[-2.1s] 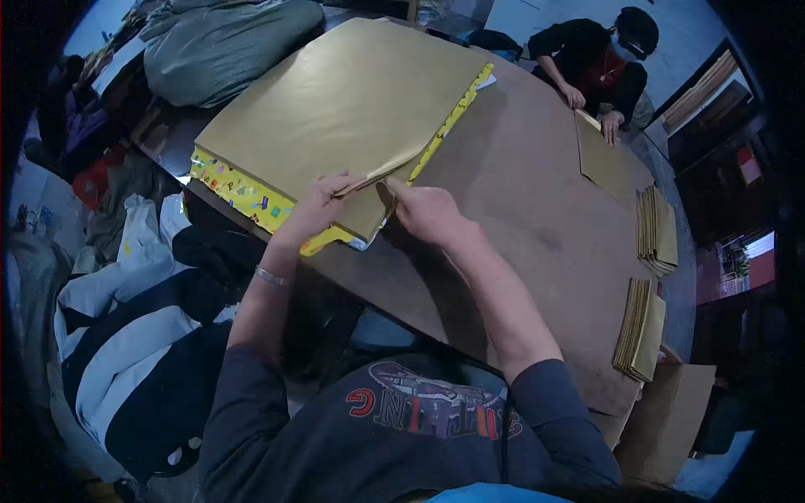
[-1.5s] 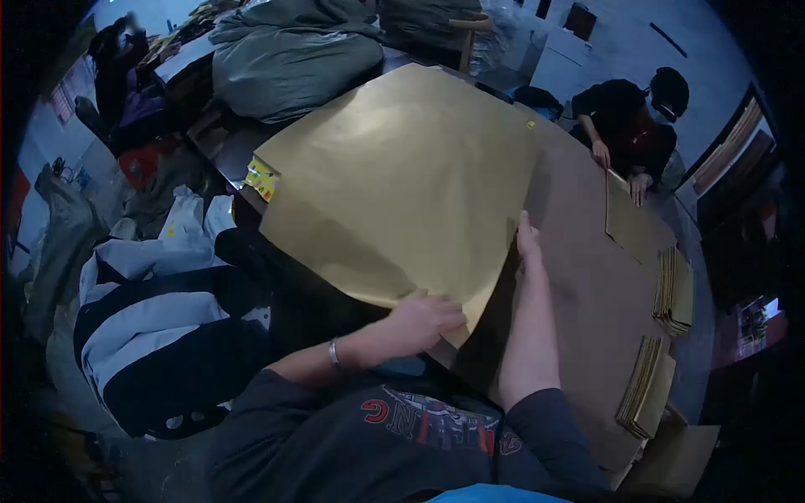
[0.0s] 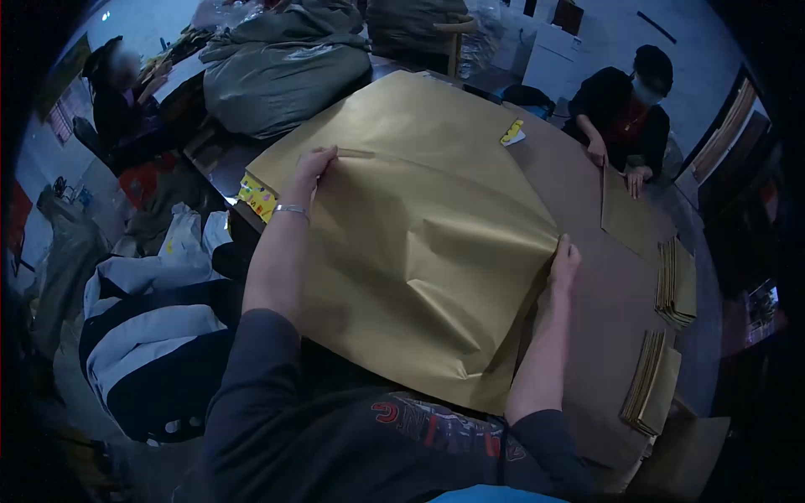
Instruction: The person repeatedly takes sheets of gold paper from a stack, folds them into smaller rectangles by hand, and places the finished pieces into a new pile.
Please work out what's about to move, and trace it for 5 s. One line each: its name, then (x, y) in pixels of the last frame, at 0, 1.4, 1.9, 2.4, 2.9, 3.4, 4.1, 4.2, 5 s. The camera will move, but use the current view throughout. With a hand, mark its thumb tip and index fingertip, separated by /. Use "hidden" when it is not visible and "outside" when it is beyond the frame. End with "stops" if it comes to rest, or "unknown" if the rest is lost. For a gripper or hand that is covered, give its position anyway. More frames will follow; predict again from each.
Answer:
gold paper sheet: (421, 258) (522, 321) (529, 315) (536, 313) (532, 312) (543, 305) (539, 301) (538, 302) (533, 331)
left hand: (337, 147)/(334, 159) (504, 203)/(497, 210) (503, 198)/(499, 204) (488, 250)/(479, 247) (491, 242)/(480, 239) (506, 221)/(499, 227) (498, 234)/(488, 233) (495, 240)/(486, 237) (500, 224)/(500, 232)
right hand: (564, 234)/(556, 248) (671, 318)/(663, 331) (630, 327)/(626, 334) (637, 324)/(632, 335) (623, 355)/(621, 363) (638, 347)/(634, 358) (630, 344)/(631, 353) (627, 344)/(627, 354) (638, 334)/(632, 344)

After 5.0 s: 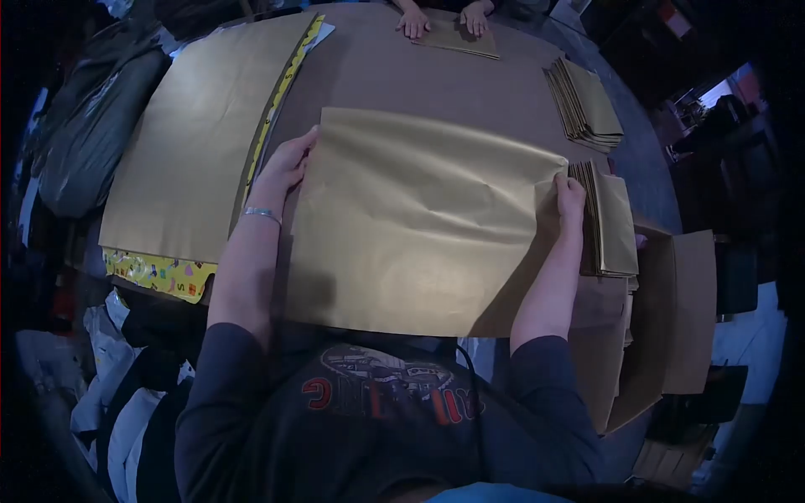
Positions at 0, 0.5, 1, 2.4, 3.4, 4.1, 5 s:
gold paper sheet: (421, 224) (434, 189) (435, 208) (414, 207) (424, 211) (422, 203) (432, 199)
left hand: (320, 132)/(328, 139) (266, 91)/(275, 93) (105, 123)/(127, 85) (325, 114)/(317, 123) (324, 172)/(315, 173) (316, 160)/(310, 158) (322, 156)/(315, 160)
right hand: (557, 173)/(556, 186) (632, 169)/(620, 171) (742, 267)/(731, 243) (544, 175)/(550, 182) (550, 199)/(552, 207) stops

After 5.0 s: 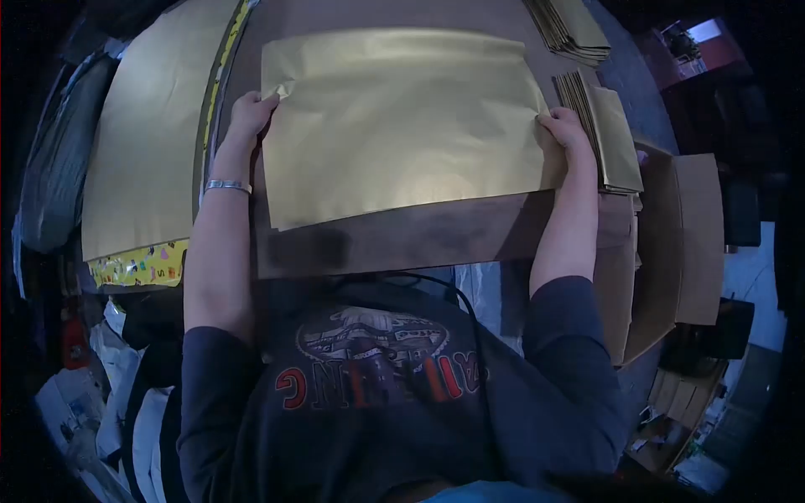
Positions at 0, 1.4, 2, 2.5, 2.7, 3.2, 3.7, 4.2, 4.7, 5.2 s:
gold paper sheet: (405, 123) (401, 111) (404, 112) (403, 110) (403, 112) (398, 110) (392, 105) stops
right hand: (538, 115)/(543, 122) (529, 100)/(541, 99) (537, 112)/(543, 100) (537, 112)/(547, 100) (537, 112)/(547, 99) (536, 108)/(545, 101) stops

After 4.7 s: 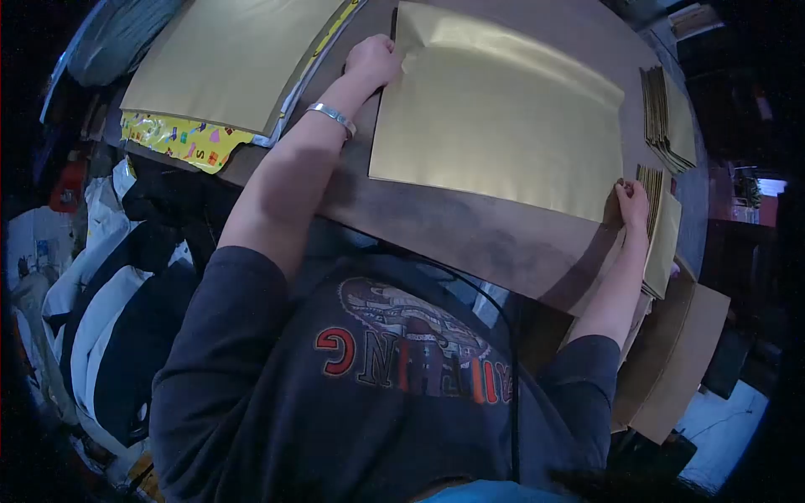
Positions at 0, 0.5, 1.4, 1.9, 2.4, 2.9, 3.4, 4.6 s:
gold paper sheet: (506, 113) (504, 114) (503, 113) (504, 118) (504, 118) (509, 123) (522, 132) (506, 116)
left hand: (400, 59)/(389, 52) (400, 59)/(390, 52) (400, 68)/(388, 53) (396, 62)/(383, 55) (393, 66)/(385, 55) (387, 64)/(383, 56) (390, 64)/(385, 54) (411, 136)/(415, 121)
right hand: (617, 186)/(625, 181) (619, 184)/(625, 183) (615, 184)/(624, 184) (615, 184)/(623, 185) (617, 184)/(627, 184) (577, 172)/(586, 164) (517, 175)/(529, 166) (515, 171)/(526, 160)

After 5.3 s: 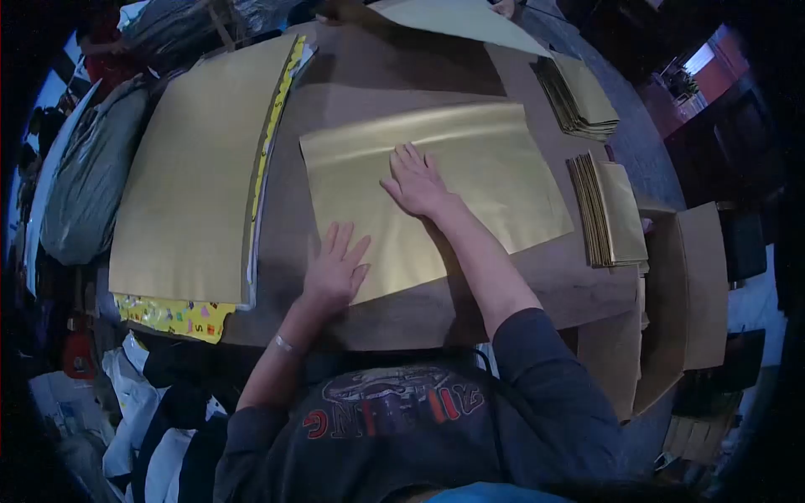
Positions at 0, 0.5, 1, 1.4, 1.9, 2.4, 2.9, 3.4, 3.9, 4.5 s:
gold paper sheet: (430, 195) (423, 193) (424, 186) (424, 189) (423, 189) (423, 191) (406, 200) (412, 207) (412, 236) (420, 283)
left hand: (364, 268)/(365, 240) (363, 268)/(363, 240) (363, 267)/(362, 238) (363, 265)/(363, 238) (363, 269)/(365, 238) (362, 265)/(362, 237) (308, 259)/(303, 240) (319, 268)/(332, 253) (290, 256)/(277, 230) (309, 203)/(318, 182)
right hand: (385, 182)/(397, 151) (467, 115)/(485, 105) (287, 161)/(302, 134) (385, 126)/(400, 104) (481, 108)/(499, 98) (484, 125)/(503, 116) (361, 269)/(371, 218) (367, 298)/(368, 254) (408, 321)/(418, 301) (515, 360)/(521, 340)

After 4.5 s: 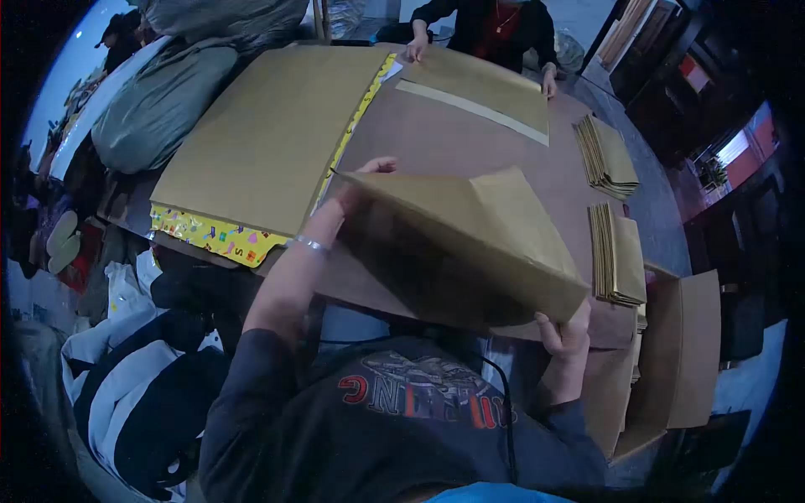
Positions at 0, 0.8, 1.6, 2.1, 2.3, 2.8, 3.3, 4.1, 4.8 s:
gold paper sheet: (465, 245) (454, 252) (449, 241) (456, 242) (452, 242) (451, 240) (450, 242) (450, 245) (444, 240)
left hand: (386, 173)/(395, 162) (350, 290)/(356, 275) (372, 240)/(368, 242) (368, 267)/(365, 243) (364, 271)/(363, 245) (413, 237)/(413, 218) (410, 227)/(400, 193) (411, 226)/(403, 193) (427, 271)/(422, 240)
right hand: (535, 311)/(541, 294) (551, 309)/(546, 302) (524, 271)/(542, 258) (532, 276)/(531, 275) (529, 273)/(530, 272) (528, 273)/(529, 273) (527, 273)/(529, 272) (483, 281)/(501, 260) (505, 288)/(523, 268)

